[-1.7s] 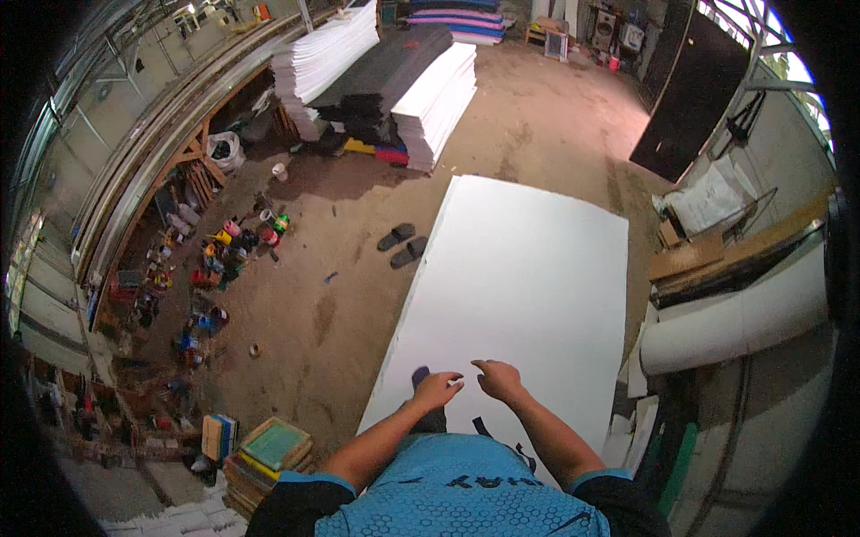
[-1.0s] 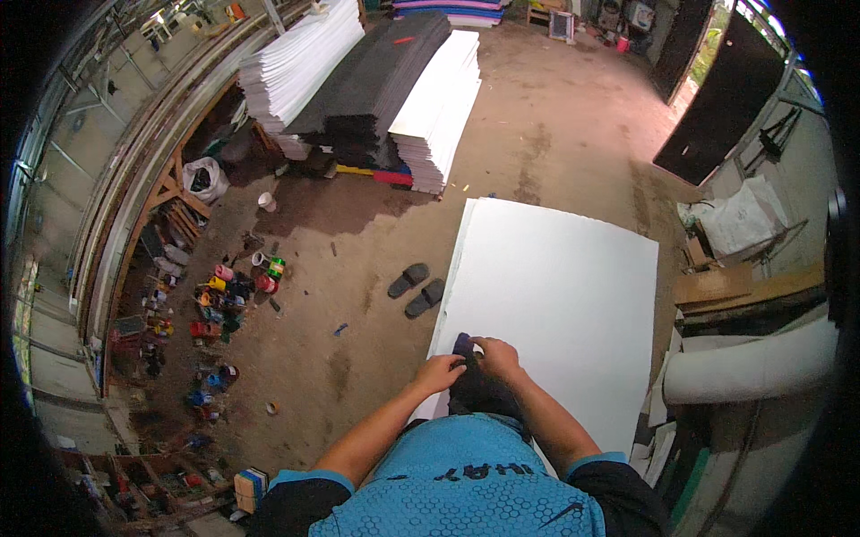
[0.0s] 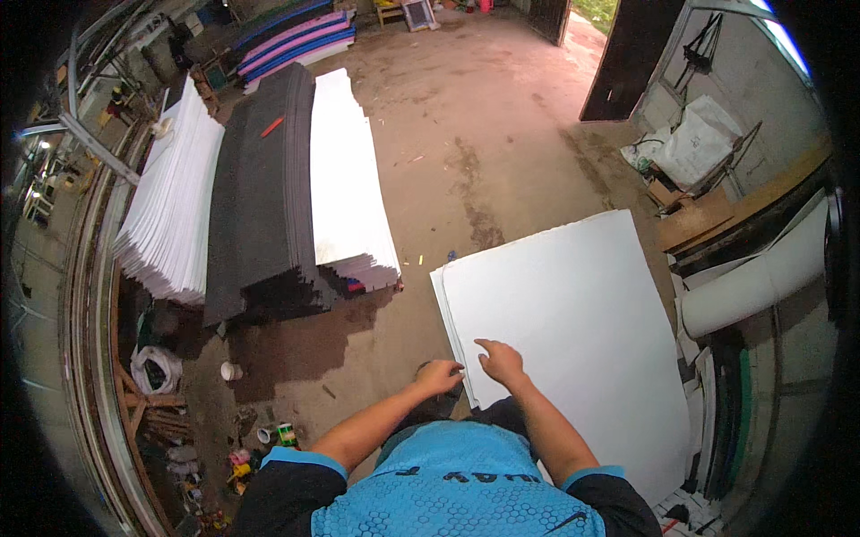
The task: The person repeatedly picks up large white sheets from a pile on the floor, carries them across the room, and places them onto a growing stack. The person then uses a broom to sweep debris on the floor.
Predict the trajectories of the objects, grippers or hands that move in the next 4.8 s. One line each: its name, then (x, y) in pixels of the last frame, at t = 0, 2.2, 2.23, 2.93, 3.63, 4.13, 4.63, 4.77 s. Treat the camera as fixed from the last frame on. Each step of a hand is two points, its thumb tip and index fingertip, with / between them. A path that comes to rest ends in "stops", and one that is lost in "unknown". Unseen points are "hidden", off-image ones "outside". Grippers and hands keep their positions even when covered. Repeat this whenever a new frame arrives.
broom with green handle: (681, 99) (681, 99) (681, 99) (681, 99) (681, 99) (671, 116) (692, 92) (692, 85)
left hand: (463, 375)/(460, 367) (545, 106)/(544, 110) (548, 105)/(547, 109) (614, 86)/(613, 89) (663, 114)/(664, 116) (666, 118)/(667, 118) (679, 96)/(678, 98) (680, 92)/(680, 94)
right hand: (482, 358)/(478, 343) (555, 104)/(556, 101) (558, 101)/(559, 98) (621, 91)/(629, 90) (663, 130)/(674, 142) (677, 142)/(679, 149) (674, 158)/(670, 163) (674, 152)/(671, 161)

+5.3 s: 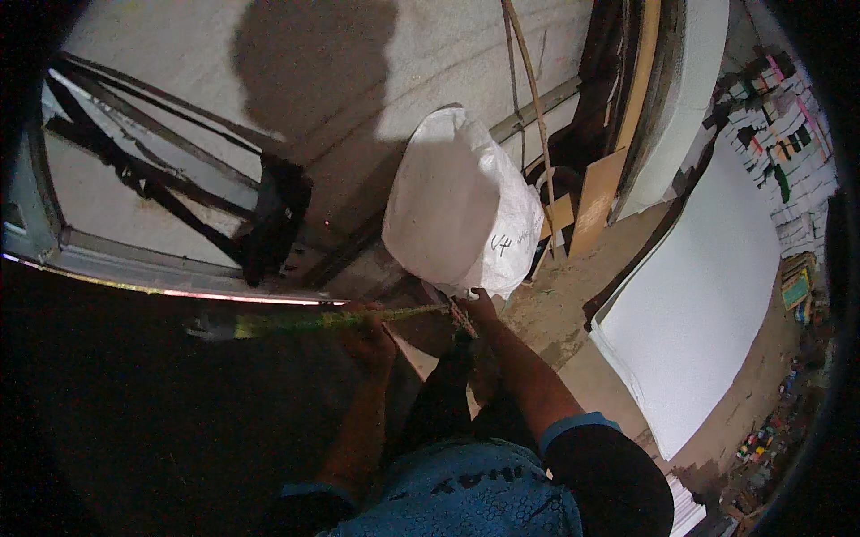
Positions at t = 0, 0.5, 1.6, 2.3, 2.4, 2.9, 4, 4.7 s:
broom with green handle: (390, 313) (403, 360) (565, 422) (605, 485) (620, 490) (639, 529) (661, 512) (704, 494)
left hand: (374, 314)/(367, 307) (362, 355)/(355, 343) (552, 409)/(555, 396) (580, 484)/(588, 480) (583, 494)/(594, 489) (600, 505)/(606, 499) (658, 489)/(656, 484) (675, 484)/(673, 478)
right hand: (459, 299)/(472, 284) (462, 319)/(470, 319) (651, 446)/(679, 442) (590, 521)/(592, 525) (588, 530)/(588, 534) (582, 535)/(581, 535) (628, 513)/(628, 510) (674, 493)/(675, 493)

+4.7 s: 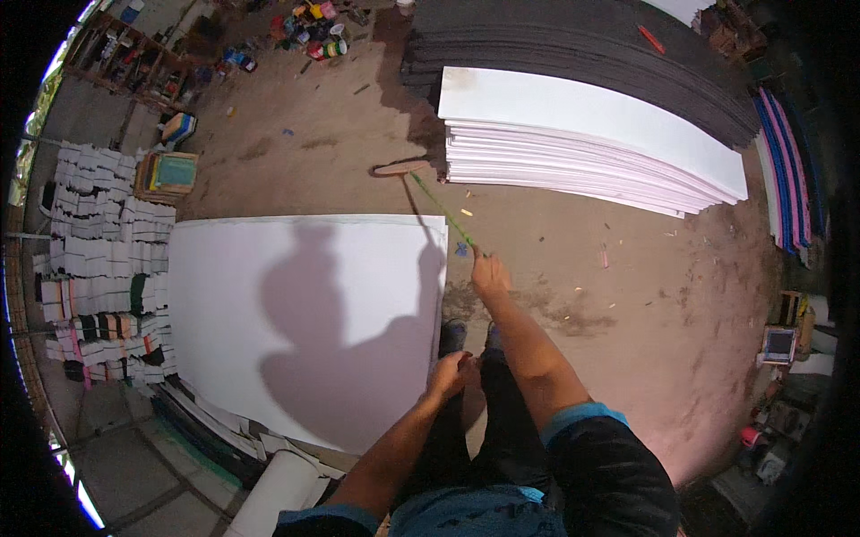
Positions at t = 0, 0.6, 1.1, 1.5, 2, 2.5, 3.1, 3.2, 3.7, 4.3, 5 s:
broom with green handle: (437, 205) (476, 244) (532, 270) (491, 267) (477, 298) (489, 289) (527, 281) (515, 269) (609, 293) (650, 318) (621, 342)
left hand: (474, 361)/(470, 357) (473, 371)/(469, 364) (474, 376)/(470, 369) (464, 369)/(461, 363) (464, 373)/(460, 366) (470, 371)/(466, 364) (478, 353)/(473, 346) (480, 348)/(475, 341) (533, 329)/(527, 323) (548, 305)/(542, 304) (545, 243)/(540, 240)
right hand: (482, 265)/(479, 249) (515, 314)/(513, 302) (557, 329)/(558, 323) (507, 325)/(506, 316) (504, 362)/(505, 353) (507, 350)/(509, 344) (539, 352)/(542, 349) (535, 333)/(537, 328) (600, 360)/(599, 354) (625, 368)/(623, 367) (568, 387)/(570, 389)

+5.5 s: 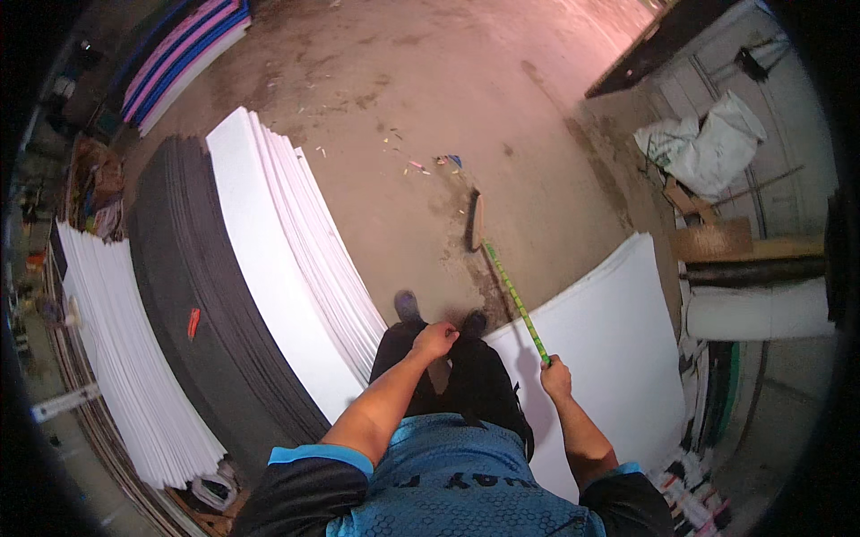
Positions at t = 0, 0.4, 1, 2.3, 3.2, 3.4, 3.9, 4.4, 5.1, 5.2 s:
broom with green handle: (509, 287) (497, 320) (435, 219) (376, 144) (305, 129) (310, 116) (269, 87) (203, 143) (219, 117) (217, 119)
left hand: (459, 334)/(453, 331) (436, 338)/(433, 335) (383, 296)/(381, 297) (358, 218)/(358, 226) (299, 174)/(303, 184) (294, 170)/(298, 180) (253, 122)/(247, 127) (243, 125)/(237, 133) (255, 100)/(254, 106) (256, 96)/(254, 101)
right hand: (544, 367)/(549, 361) (471, 361)/(473, 355) (431, 274)/(433, 270) (407, 179)/(413, 182) (341, 136)/(342, 137) (349, 121)/(351, 117) (314, 76)/(313, 74) (235, 132)/(234, 134) (251, 91)/(250, 95) (248, 94)/(247, 98)

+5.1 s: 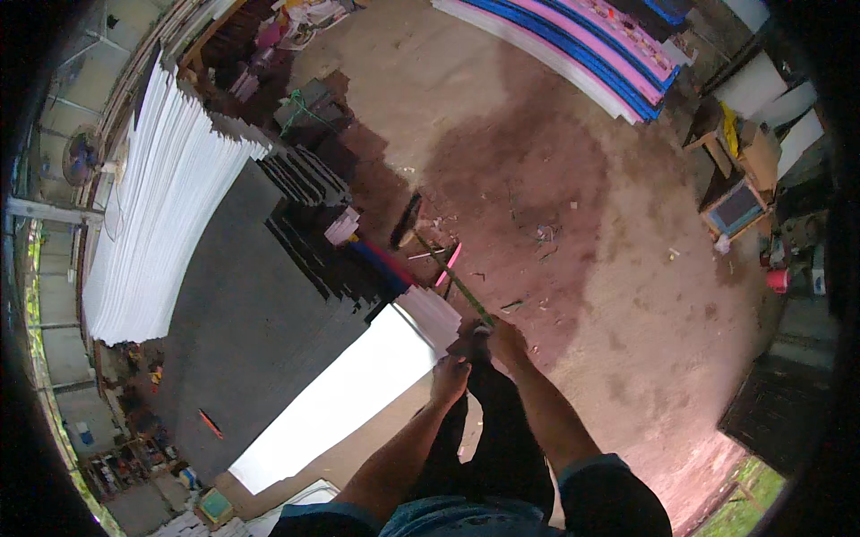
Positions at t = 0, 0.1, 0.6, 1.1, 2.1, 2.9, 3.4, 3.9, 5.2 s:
broom with green handle: (446, 270) (444, 263) (538, 250) (623, 142) (609, 85) (546, 38) (520, 35) outside (404, 3)
left hand: (468, 366)/(462, 358) (476, 362)/(470, 354) (563, 316)/(554, 312) (639, 255)/(633, 256) (649, 189)/(645, 197) (597, 100)/(597, 107) (557, 65)/(555, 72) (520, 39)/(522, 47) (477, 5)/(482, 12)
right hand: (490, 334)/(488, 320) (487, 323)/(485, 310) (614, 301)/(616, 284) (668, 197)/(663, 177) (663, 109)/(657, 101) (598, 46)/(590, 44) (566, 37)/(564, 37) outside outside

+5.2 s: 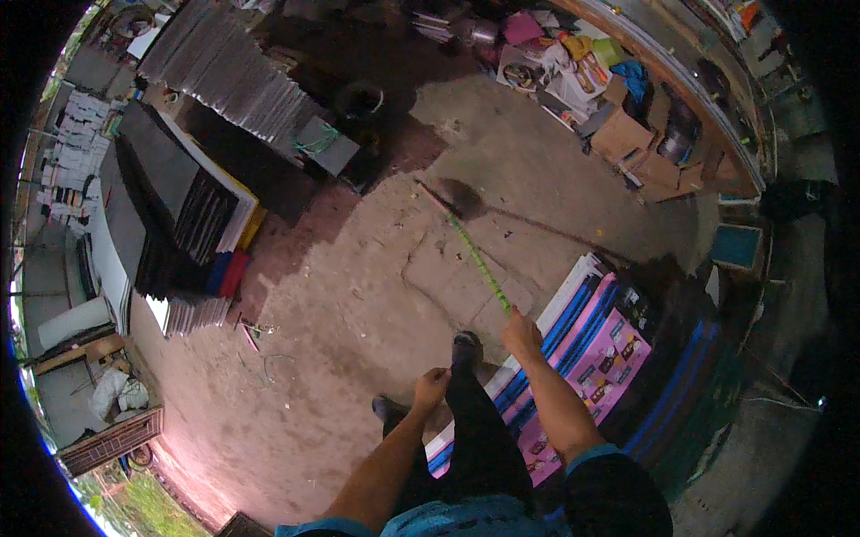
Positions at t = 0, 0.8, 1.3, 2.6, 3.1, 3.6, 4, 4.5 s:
broom with green handle: (474, 254) (441, 214) (425, 229) (468, 302) (418, 326) (502, 314) (387, 360) (350, 392)
left hand: (448, 372)/(447, 373) (458, 337)/(459, 341) (446, 367)/(447, 367) (455, 378)/(452, 380) (426, 391)/(427, 389) (450, 396)/(447, 393) (414, 401)/(417, 403) (354, 428)/(368, 422)
right hand: (512, 321)/(517, 308) (487, 273)/(492, 257) (454, 272)/(456, 260) (497, 368)/(501, 355) (453, 378)/(458, 370) (499, 372)/(508, 363) (426, 421)/(431, 413) (376, 437)/(382, 430)

